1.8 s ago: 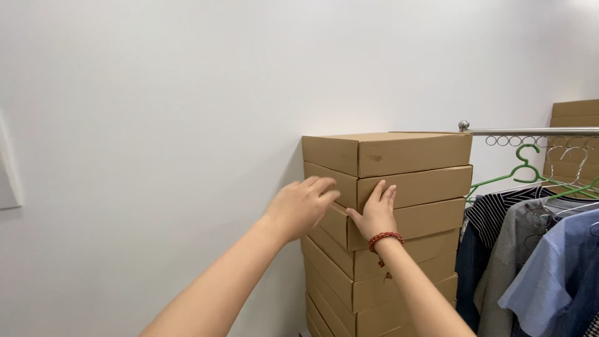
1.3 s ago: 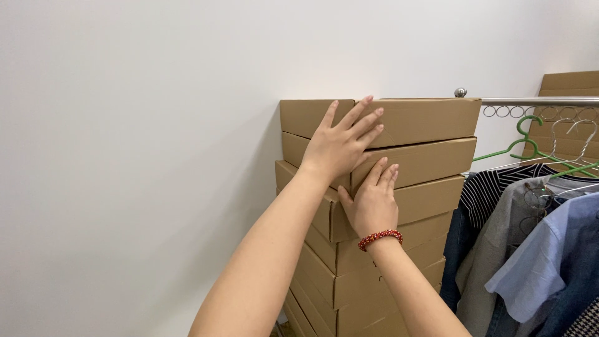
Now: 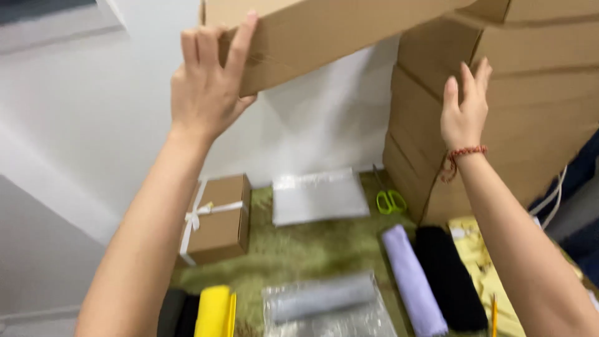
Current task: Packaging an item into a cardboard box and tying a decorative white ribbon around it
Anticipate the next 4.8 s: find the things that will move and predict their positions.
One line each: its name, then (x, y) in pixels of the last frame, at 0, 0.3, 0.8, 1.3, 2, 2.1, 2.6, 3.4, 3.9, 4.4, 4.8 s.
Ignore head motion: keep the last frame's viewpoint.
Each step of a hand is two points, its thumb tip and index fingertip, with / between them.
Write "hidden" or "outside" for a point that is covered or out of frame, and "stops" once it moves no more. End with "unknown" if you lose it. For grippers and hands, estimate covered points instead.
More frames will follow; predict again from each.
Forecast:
plain brown cardboard mailer box: (328, 28) (325, 172) (318, 237) (313, 238) (301, 210) (301, 200) (306, 190) (306, 233) stops
clear plastic bag with rolled pale blue garment: (326, 307) (326, 307) (326, 307) (326, 307) (326, 307) (326, 307) (326, 307) (326, 307) (324, 329) outside outside
left hand: (253, 98)/(247, 17) (247, 229)/(240, 182) (273, 297)/(276, 269) (258, 278)/(265, 268) (221, 162)/(202, 155) (230, 157)/(215, 151) (253, 168)/(234, 148) (255, 323)/(250, 322) outside outside (277, 323)/(268, 332)
right hand: (452, 80)/(462, 63) (427, 174)/(396, 159) (390, 239)/(403, 242) (418, 244)/(395, 249) (387, 260)/(386, 251) (387, 261)/(386, 254) (386, 271)/(386, 258) (366, 290)/(393, 279) (378, 333)/(387, 322) (378, 324)/(391, 323) (370, 309)/(381, 306)

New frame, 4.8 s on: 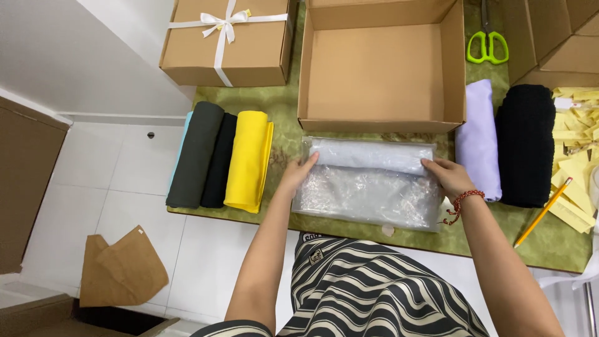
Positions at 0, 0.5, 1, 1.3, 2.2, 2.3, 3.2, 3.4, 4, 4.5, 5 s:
plain brown cardboard mailer box: (382, 64) (382, 64) (382, 64) (382, 64) outside outside outside outside (392, 60) (381, 71) (382, 67)
clear plastic bag with rolled pale blue garment: (367, 183) (373, 149) (387, 51) (381, 63) (376, 68) (376, 68) (376, 68) (376, 68) hidden hidden hidden
left hand: (317, 153)/(305, 160) (305, 128)/(294, 126) (331, 38)/(326, 37) (344, 64)/(319, 45) (308, 102)/(302, 81) (300, 106)/(293, 88) (301, 104)/(293, 89) (302, 104)/(296, 93) (272, 98)/(280, 90) (297, 125)/(292, 111) (299, 101)/(294, 94)
right hand: (418, 160)/(428, 161) (439, 138)/(447, 128) (444, 40)/(442, 32) (431, 44)/(428, 36) outside outside outside outside (489, 113)/(513, 75) (445, 155)/(449, 121) (462, 88)/(461, 87)

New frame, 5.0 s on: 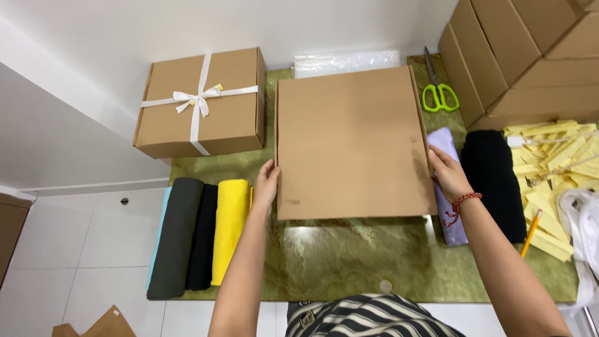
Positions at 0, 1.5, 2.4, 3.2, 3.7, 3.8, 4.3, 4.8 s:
plain brown cardboard mailer box: (354, 143) (371, 144) (373, 137) (366, 159) (344, 178) (343, 177) (342, 182) (342, 182)
left hand: (278, 168)/(272, 161) (224, 142)/(250, 144) (229, 138)/(229, 122) (256, 191)/(243, 164) (285, 224)/(266, 225) (284, 224)/(267, 224) (364, 222)/(367, 213) (449, 249)/(459, 248)
right hand: (427, 148)/(425, 145) (468, 124)/(440, 131) (574, 83)/(487, 79) (470, 157)/(483, 119) (407, 211)/(413, 188) (408, 208)/(415, 188) (458, 234)/(467, 216) (592, 281)/outside

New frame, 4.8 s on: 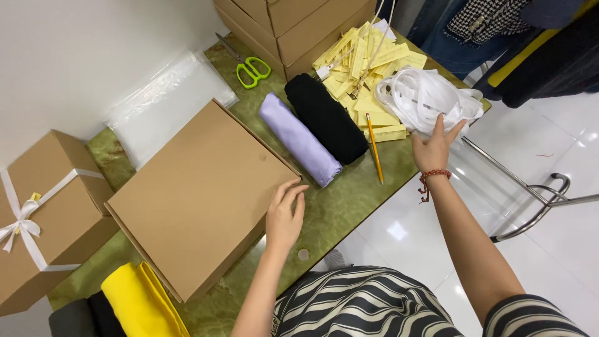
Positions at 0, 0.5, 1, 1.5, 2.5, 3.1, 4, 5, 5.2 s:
long white ribbon: (429, 103) (350, 116) (312, 152) (239, 209) outside outside outside outside outside
left hand: (300, 193)/(308, 186) (330, 179)/(325, 157) (283, 175)/(283, 174) outside/(154, 333) outside outside outside outside outside
right hand: (414, 136)/(441, 113) (340, 161)/(331, 145) (319, 188)/(331, 137) (341, 164)/(338, 159) outside (278, 288)/(273, 277) outside outside outside

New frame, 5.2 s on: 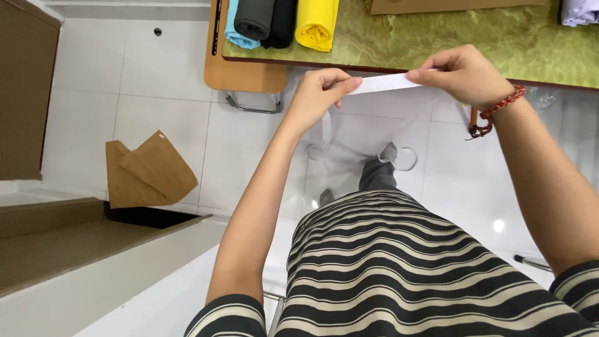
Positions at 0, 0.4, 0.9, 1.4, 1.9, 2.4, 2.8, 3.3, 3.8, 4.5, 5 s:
plain brown cardboard mailer box: (454, 6) (454, 6) (454, 6) (454, 6) outside outside outside outside outside outside outside
long white ribbon: (384, 83) (438, 47) outside outside outside outside outside outside outside outside outside
left hand: (360, 82)/(355, 92) (370, 42)/(362, 53) outside outside outside outside outside outside outside outside outside
right hand: (408, 77)/(417, 88) (512, 42)/(516, 54) outside outside outside outside outside outside outside outside outside

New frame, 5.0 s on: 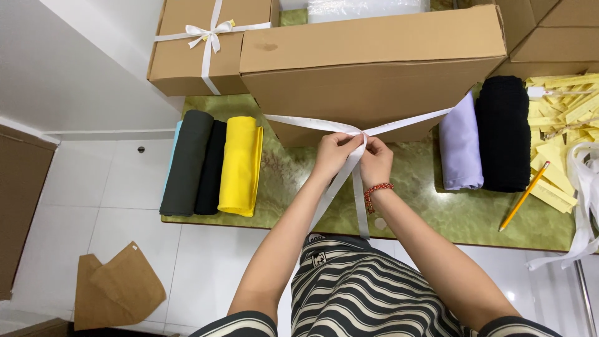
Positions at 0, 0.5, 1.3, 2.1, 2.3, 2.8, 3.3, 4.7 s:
long white ribbon: (361, 136) (359, 137) (360, 140) (353, 141) (354, 139) (357, 132) (348, 136) (351, 132)
left hand: (368, 137)/(362, 137) (361, 143)/(358, 141) (354, 147)/(356, 134) (345, 150)/(344, 152) (343, 152)/(342, 155) outside outside (349, 111)/(341, 111)
right hand: (355, 137)/(356, 143) (354, 141)/(373, 136) (373, 148)/(371, 147) (363, 139)/(371, 144) (364, 136)/(370, 143) (365, 135)/(372, 145) (367, 135)/(377, 148) (367, 132)/(371, 139)

